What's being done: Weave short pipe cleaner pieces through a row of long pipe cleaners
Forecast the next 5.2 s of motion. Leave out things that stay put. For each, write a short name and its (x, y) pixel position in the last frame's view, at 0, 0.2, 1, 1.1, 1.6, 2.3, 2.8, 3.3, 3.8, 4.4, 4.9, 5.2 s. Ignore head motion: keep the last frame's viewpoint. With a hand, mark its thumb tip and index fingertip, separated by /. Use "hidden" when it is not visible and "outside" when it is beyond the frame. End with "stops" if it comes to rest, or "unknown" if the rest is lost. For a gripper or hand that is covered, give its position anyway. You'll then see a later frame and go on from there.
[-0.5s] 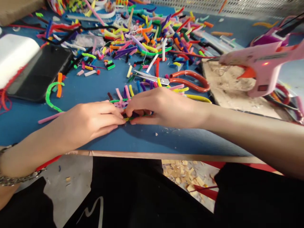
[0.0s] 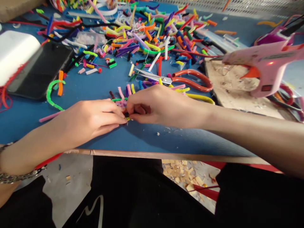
multicolored woven pipe cleaner strip: (124, 109) (122, 109) (121, 109) (120, 109) (117, 111) (121, 109) (129, 110) (132, 101) (147, 86) (166, 119) (159, 127) (158, 129)
left hand: (122, 121)/(127, 124) (114, 127)/(123, 124) (114, 124)/(117, 127) (114, 124)/(117, 128) (113, 122)/(117, 126) (110, 123)/(125, 118) (103, 131)/(121, 109) (105, 103)/(108, 72) (170, 76)/(143, 82) (202, 65)/(163, 79) (172, 94)/(158, 86) (181, 74)/(149, 85)
right hand: (134, 115)/(132, 117) (134, 116)/(132, 118) (126, 121)/(126, 125) (126, 120)/(126, 124) (122, 118)/(127, 115) (128, 112)/(129, 112) (160, 93)/(150, 86) (172, 89)/(163, 72) (247, 31)/(226, 12) (194, 71)/(186, 77) (174, 83)/(188, 96) (171, 86)/(176, 98)

